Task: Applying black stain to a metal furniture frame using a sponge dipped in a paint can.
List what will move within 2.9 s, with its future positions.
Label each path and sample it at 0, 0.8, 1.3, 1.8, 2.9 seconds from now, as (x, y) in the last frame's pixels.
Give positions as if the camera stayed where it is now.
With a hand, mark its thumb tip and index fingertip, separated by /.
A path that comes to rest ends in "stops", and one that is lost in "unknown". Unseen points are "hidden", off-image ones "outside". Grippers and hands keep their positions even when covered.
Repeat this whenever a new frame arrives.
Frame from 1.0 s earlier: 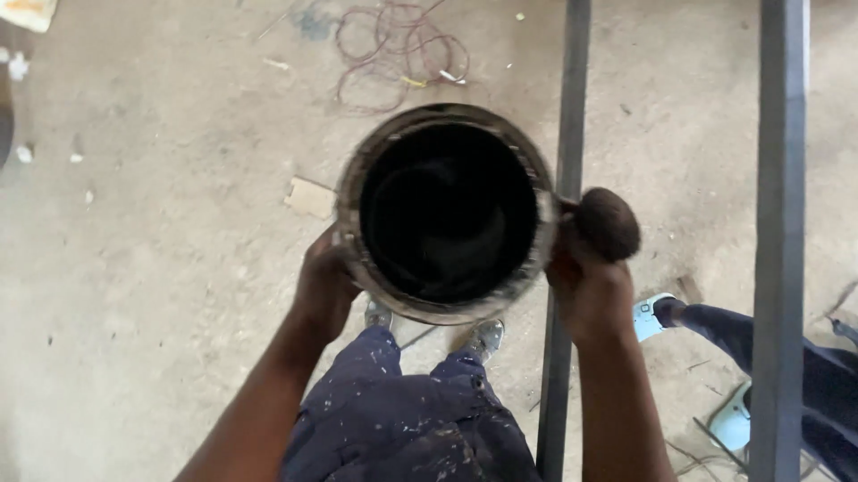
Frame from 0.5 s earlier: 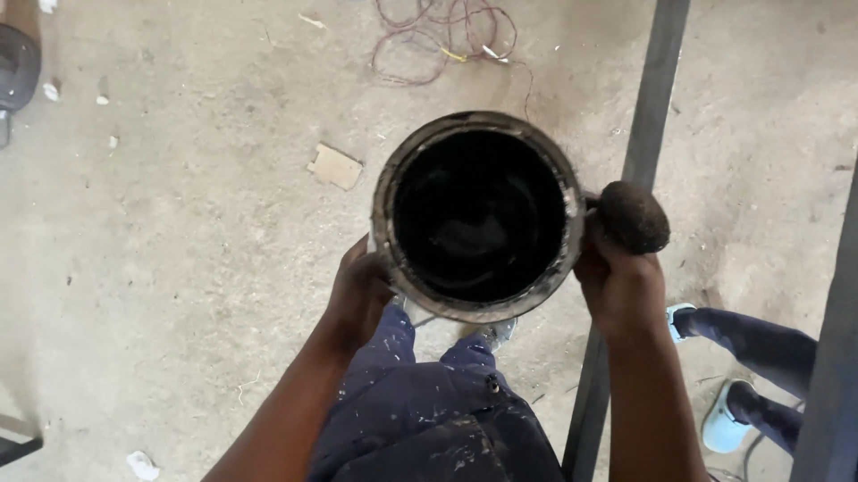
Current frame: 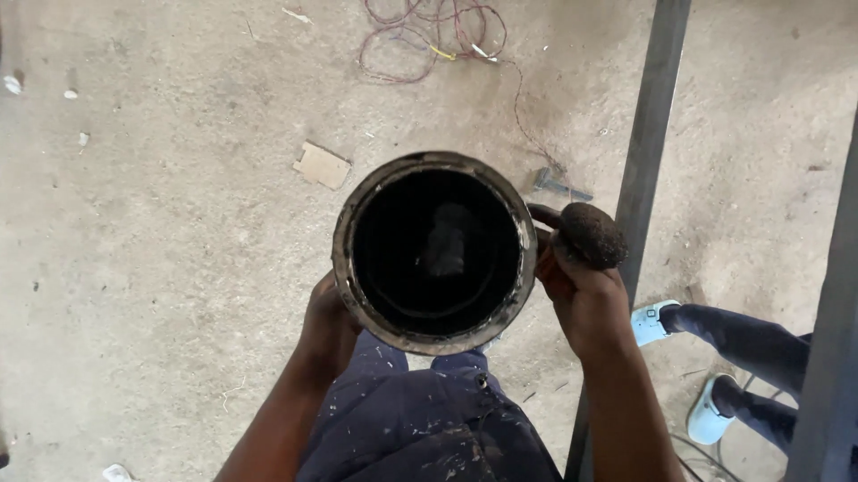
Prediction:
open can of black stain: (434, 253) (409, 272) (210, 235) outside outside
black-stained orange sponge: (590, 238) (541, 243) (335, 195) outside outside
left hand: (360, 298)/(370, 275) (336, 319)/(346, 290) (155, 290)/(167, 265) outside outside
right hand: (550, 233)/(540, 229) (507, 252)/(500, 242) (302, 202)/(318, 207) outside outside

